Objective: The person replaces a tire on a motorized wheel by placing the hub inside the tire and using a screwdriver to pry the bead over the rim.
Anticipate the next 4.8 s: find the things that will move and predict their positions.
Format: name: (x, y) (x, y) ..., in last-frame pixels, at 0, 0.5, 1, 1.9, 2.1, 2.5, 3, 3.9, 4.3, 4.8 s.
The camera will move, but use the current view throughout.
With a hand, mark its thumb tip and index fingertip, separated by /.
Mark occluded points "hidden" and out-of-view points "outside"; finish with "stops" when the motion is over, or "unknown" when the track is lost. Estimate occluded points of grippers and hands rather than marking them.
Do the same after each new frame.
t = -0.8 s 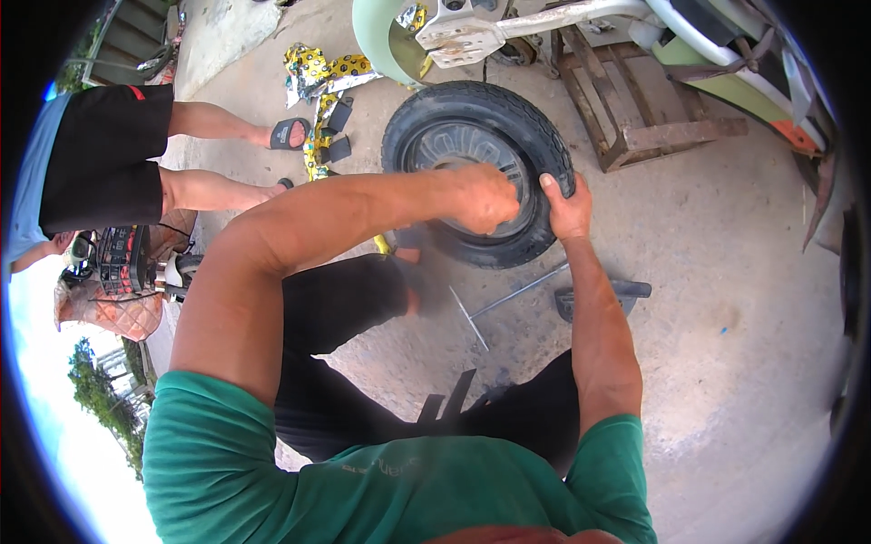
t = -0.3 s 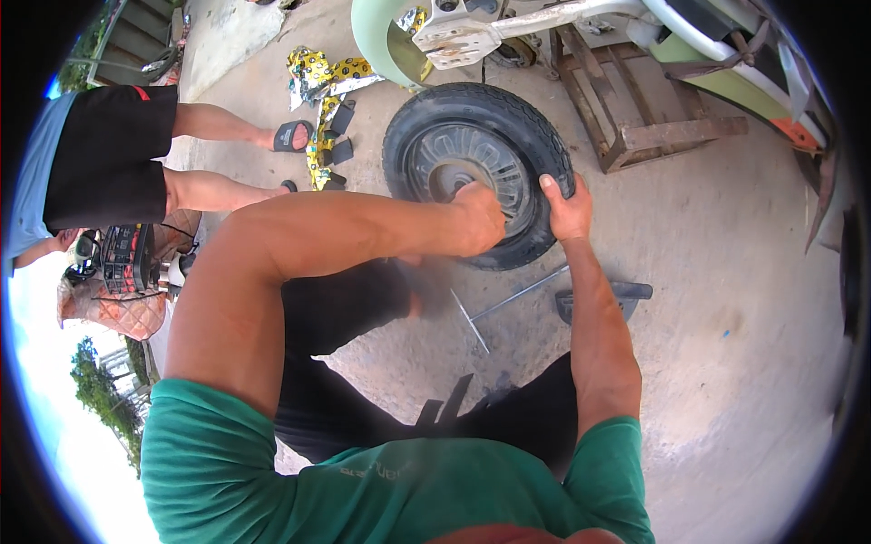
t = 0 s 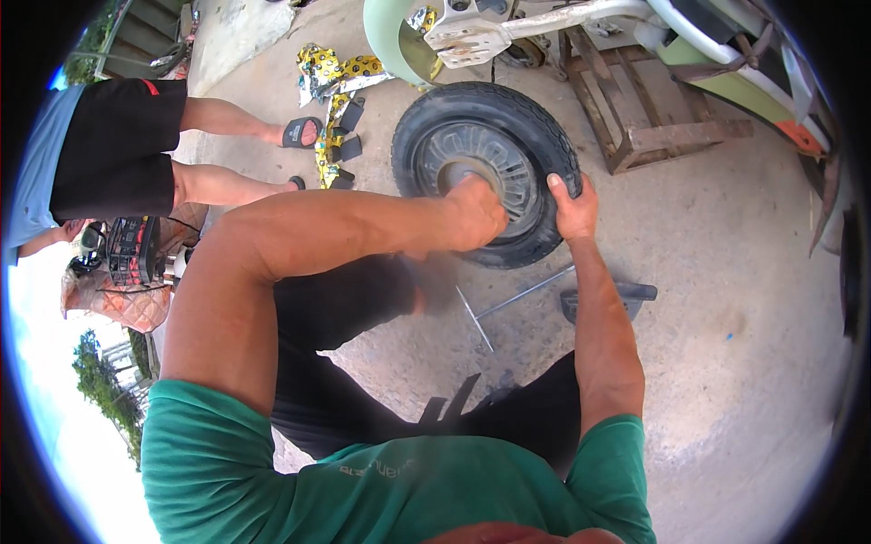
screwdriver with dark blue-grey handle: hidden hidden hidden (492, 269) (469, 259) (445, 267) (416, 250) (322, 115) (229, 138) (194, 149)
left hand: (476, 230)/(477, 226) (483, 223)/(478, 209) (485, 226)/(479, 219) (491, 285)/(487, 277) (469, 274)/(465, 265) (439, 285)/(432, 274) (408, 266)/(411, 248) (329, 134)/(342, 128) (217, 139)/(252, 111) (165, 141)/(194, 106)
right hand: (549, 177)/(565, 174) (548, 175)/(564, 173) (549, 175)/(563, 174) (550, 165)/(566, 164) (548, 161)/(564, 159) (545, 154)/(566, 155) (547, 152)/(568, 150) (558, 149)/(576, 150) (566, 156)/(579, 154) (567, 154)/(580, 153)

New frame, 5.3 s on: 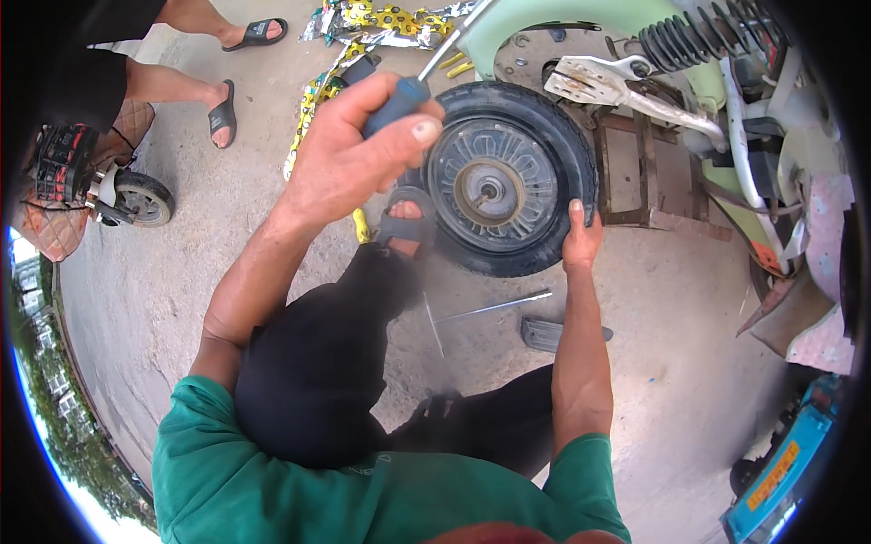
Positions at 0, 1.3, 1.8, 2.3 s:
screwdriver with dark blue-grey handle: (423, 76) (474, 237) (494, 286) (511, 300)
left hand: (422, 128)/(434, 118) (465, 244)/(456, 229) (506, 306)/(488, 304) (529, 322)/(502, 315)

